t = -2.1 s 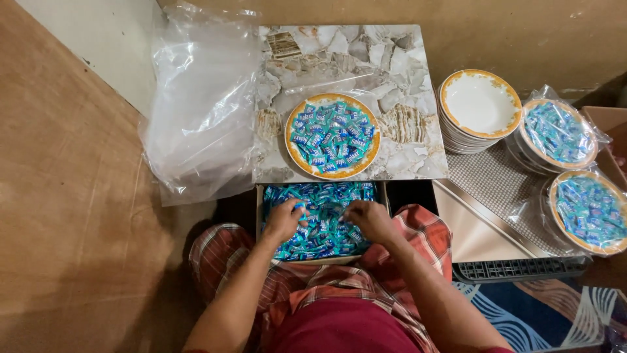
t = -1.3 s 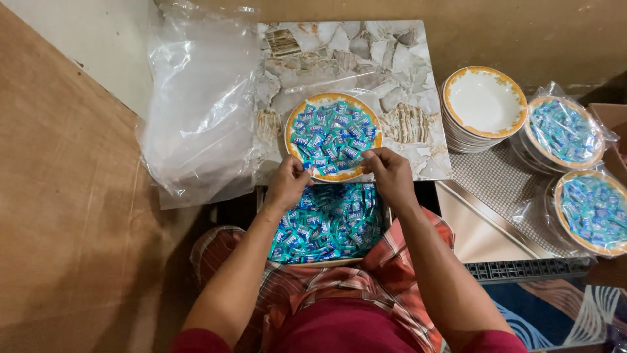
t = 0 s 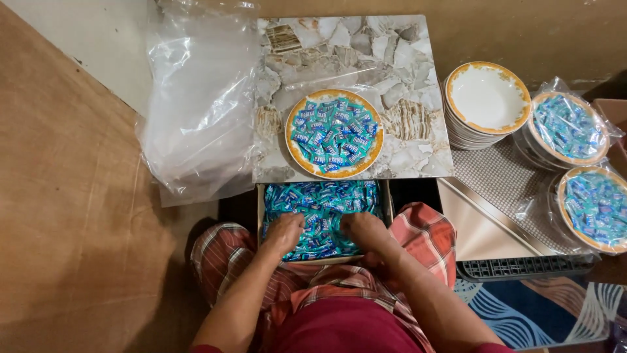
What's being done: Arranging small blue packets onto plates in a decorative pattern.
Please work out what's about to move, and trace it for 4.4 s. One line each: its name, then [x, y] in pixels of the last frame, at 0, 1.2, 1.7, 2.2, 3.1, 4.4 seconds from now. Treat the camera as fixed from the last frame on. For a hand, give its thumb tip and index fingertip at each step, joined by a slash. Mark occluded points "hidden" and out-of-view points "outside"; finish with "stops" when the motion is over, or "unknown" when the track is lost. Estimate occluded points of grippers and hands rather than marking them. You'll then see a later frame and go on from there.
left hand: [301, 229]/[300, 230] [303, 162]/[300, 160] [309, 178]/[309, 188] [307, 234]/[305, 234] [308, 180]/[309, 173] [309, 239]/[307, 230]
right hand: [343, 229]/[346, 227] [364, 157]/[362, 151] [359, 215]/[356, 212] [341, 233]/[346, 236] [357, 186]/[358, 186] [347, 228]/[349, 230]

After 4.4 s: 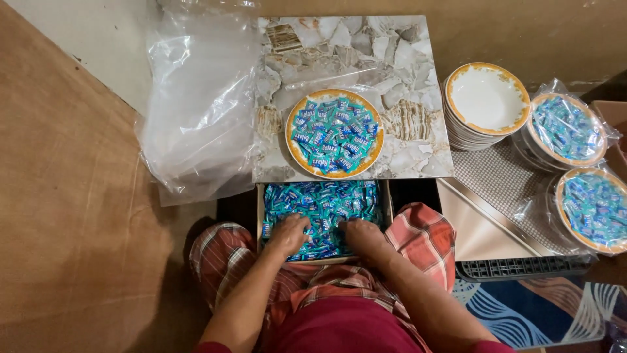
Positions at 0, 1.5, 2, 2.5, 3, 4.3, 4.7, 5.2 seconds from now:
clear plastic bag: [332, 103] [332, 103] [332, 103] [332, 103] [335, 109] [333, 113] stops
left hand: [309, 238]/[307, 230] [313, 152]/[313, 151] [322, 170]/[322, 153] [315, 149]/[312, 142] [288, 130]/[289, 127] [295, 147]/[295, 149] [303, 162]/[299, 162] [302, 151]/[300, 147]
right hand: [347, 228]/[349, 230] [367, 150]/[371, 147] [345, 178]/[341, 155] [346, 157]/[348, 141] [370, 163]/[377, 153] stops

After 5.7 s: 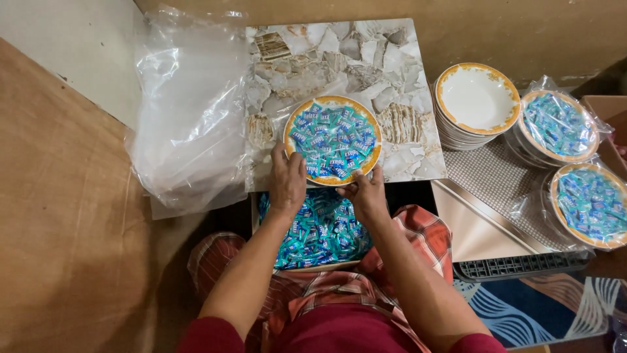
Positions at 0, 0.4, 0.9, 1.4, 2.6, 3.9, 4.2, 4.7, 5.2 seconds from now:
orange-rimmed plate filled with blue packets: [332, 140] [331, 137] [327, 138] [327, 138] [329, 132] [347, 116] [342, 120] [336, 123] [331, 124]
clear plastic bag: [325, 124] [325, 125] [324, 128] [324, 130] [328, 131] [342, 140] [338, 142] [334, 146] [334, 152]
left hand: [302, 157]/[300, 159] [304, 167]/[286, 164] [306, 175]/[283, 159] [304, 169]/[284, 158] [301, 162]/[284, 155] [300, 220]/[305, 220] [294, 202]/[303, 199] [298, 201]/[299, 202] [290, 198]/[292, 197]
right hand: [361, 172]/[371, 161] [352, 175]/[367, 164] [380, 149]/[376, 142] [376, 143]/[374, 142] [354, 175]/[355, 162] [359, 157]/[379, 154] [353, 156]/[369, 147] [369, 159]/[360, 155] [370, 201]/[368, 197]

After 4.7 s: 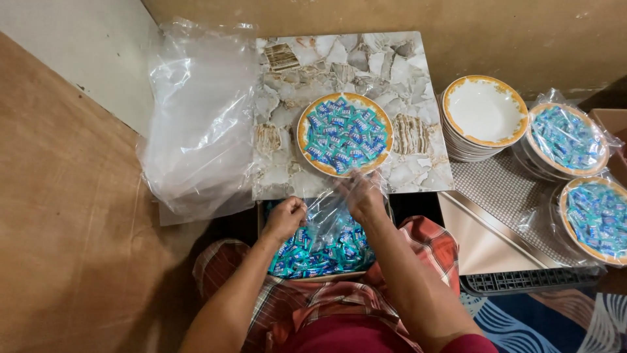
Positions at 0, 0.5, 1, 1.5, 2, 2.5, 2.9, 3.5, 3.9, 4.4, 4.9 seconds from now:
orange-rimmed plate filled with blue packets: [345, 134] [340, 136] [340, 136] [336, 140] [340, 150] [322, 157] [280, 162] [339, 132] [393, 108] [399, 111] [426, 140]
clear plastic bag: [342, 157] [342, 163] [341, 164] [337, 163] [340, 164] [321, 162] [278, 163] [339, 132] [393, 106] [399, 111] [425, 141]
left hand: [306, 211]/[307, 212] [298, 208]/[300, 207] [288, 193]/[286, 188] [299, 184]/[299, 188] [293, 191]/[294, 191] [276, 182]/[279, 179] [231, 187]/[229, 172] [296, 154]/[287, 148] [350, 133]/[345, 123] [369, 137]/[357, 129] [278, 129]/[269, 125]
right hand: [377, 170]/[367, 166] [379, 213]/[376, 209] [435, 212]/[409, 208] [368, 161]/[374, 167] [368, 171]/[372, 165] [355, 184]/[357, 172] [325, 182]/[320, 171] [385, 140]/[389, 121] [436, 116]/[445, 98] [440, 119]/[454, 104] [388, 117]/[386, 110]

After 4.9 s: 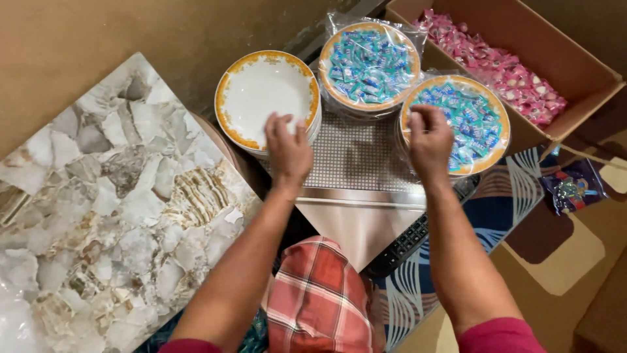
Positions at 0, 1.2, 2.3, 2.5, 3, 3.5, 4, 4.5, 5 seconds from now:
empty white plate with orange rim: [267, 100] [307, 124] [311, 157] [324, 160] [334, 153] [336, 159] stops
clear plastic bag: hidden hidden hidden hidden [184, 132] [184, 132] [187, 136] [217, 136] [307, 160]
left hand: [301, 122]/[293, 118] [275, 149]/[275, 141] [282, 177]/[279, 173] [294, 179]/[289, 175] [297, 181]/[290, 172] [204, 179]/[198, 159] [200, 170]/[202, 173] [227, 147]/[232, 150] [304, 182]/[312, 179]
right hand: [414, 115]/[412, 108] [362, 147]/[373, 134] [350, 177]/[361, 162] [365, 180]/[372, 170] [357, 188]/[385, 166] [356, 195]/[382, 168] [363, 197]/[385, 170] [380, 180]/[396, 168] [369, 156]/[399, 135]

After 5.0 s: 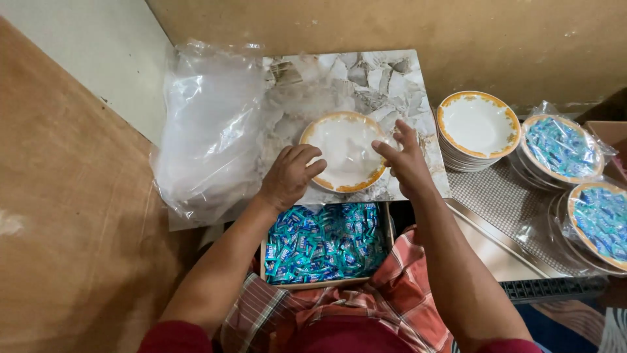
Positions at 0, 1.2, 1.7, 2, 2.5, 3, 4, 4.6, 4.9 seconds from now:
empty white plate with orange rim: [343, 152] [343, 152] [338, 156] [341, 156] [461, 141] [360, 229] [341, 184] [337, 178] [335, 178]
clear plastic bag: [328, 132] [331, 143] [330, 145] [332, 146] [345, 153] [351, 148] [332, 154] stops
left hand: [319, 166]/[326, 163] [293, 166]/[290, 166] [293, 161]/[291, 162] [292, 163]/[288, 163] [302, 165]/[301, 164] [321, 176]/[314, 173] [297, 179]/[285, 167] [294, 171]/[285, 166] [291, 186]/[288, 174]
right hand: [375, 142]/[400, 123] [367, 143]/[360, 160] [372, 175]/[380, 176] [375, 168]/[377, 163] [503, 172]/[510, 163] [410, 207]/[406, 194] [384, 200]/[384, 185] [382, 188]/[389, 176] [382, 185]/[383, 168]

